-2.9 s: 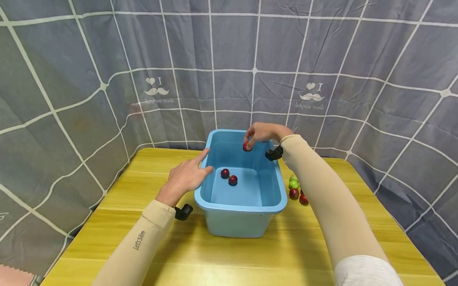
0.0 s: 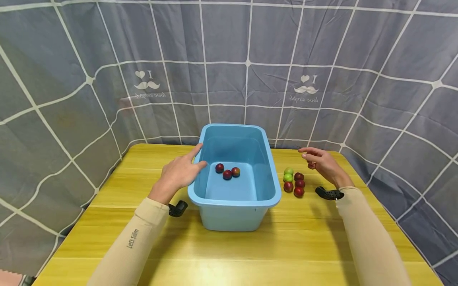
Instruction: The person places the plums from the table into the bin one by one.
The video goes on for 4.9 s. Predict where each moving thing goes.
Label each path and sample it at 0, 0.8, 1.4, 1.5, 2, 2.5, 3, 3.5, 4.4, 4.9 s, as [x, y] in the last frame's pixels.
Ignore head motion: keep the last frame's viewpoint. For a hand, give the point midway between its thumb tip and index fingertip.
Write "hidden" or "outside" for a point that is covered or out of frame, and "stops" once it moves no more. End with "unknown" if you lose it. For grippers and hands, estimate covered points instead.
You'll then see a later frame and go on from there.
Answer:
red plum: [298, 176] [298, 176] [298, 176] [298, 176] [298, 177] [298, 177] [300, 175] [301, 167] [292, 147] [279, 135]
right hand: [299, 154] [301, 168] [299, 172] [299, 172] [297, 174] [298, 175] [300, 174] [301, 165] [291, 145] [278, 133]

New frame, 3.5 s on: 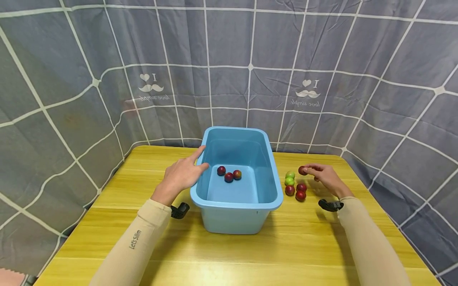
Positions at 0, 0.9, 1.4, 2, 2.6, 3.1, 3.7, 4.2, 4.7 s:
red plum: [303, 170] [294, 149] [282, 138] [261, 132] [245, 136] [239, 141] [240, 163] stops
right hand: [303, 168] [293, 148] [280, 136] [257, 132] [240, 135] [235, 141] [237, 139] [255, 138] [281, 142]

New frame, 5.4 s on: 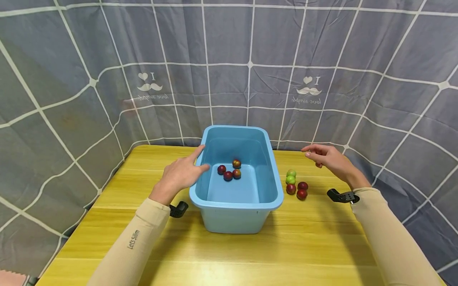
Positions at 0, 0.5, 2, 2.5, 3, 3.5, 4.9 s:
red plum: [303, 186] [303, 186] [303, 186] [302, 186] [302, 186] [303, 183] [294, 152]
right hand: [302, 153] [305, 164] [302, 183] [302, 184] [302, 184] [303, 181] [296, 151]

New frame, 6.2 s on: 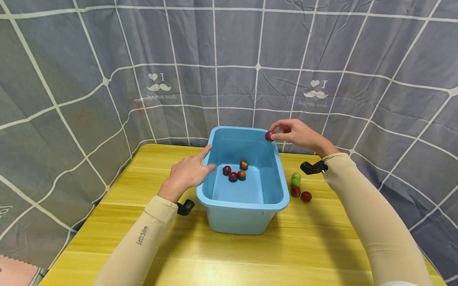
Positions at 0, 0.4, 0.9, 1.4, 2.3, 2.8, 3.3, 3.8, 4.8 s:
red plum: [270, 136] [258, 138] [248, 141] [242, 146] [233, 167] stops
right hand: [268, 135] [255, 135] [244, 141] [239, 146] [238, 143] [253, 142] [270, 144] [285, 149] [307, 176]

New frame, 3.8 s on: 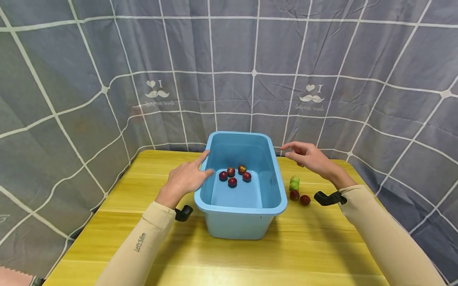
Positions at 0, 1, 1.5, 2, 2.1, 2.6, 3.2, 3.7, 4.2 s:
right hand: [282, 152] [304, 179] [307, 189] [305, 195] [305, 196] [305, 200] [304, 200] [306, 200] [308, 195]

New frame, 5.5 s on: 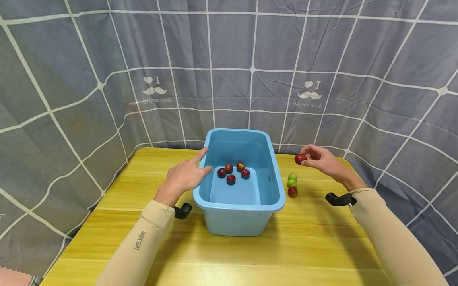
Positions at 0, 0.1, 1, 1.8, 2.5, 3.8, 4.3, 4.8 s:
red plum: [300, 159] [298, 156] [271, 142] [248, 145] [238, 160] [251, 179] stops
right hand: [299, 159] [297, 157] [271, 143] [246, 146] [237, 160] [262, 144] [283, 147] [292, 155]

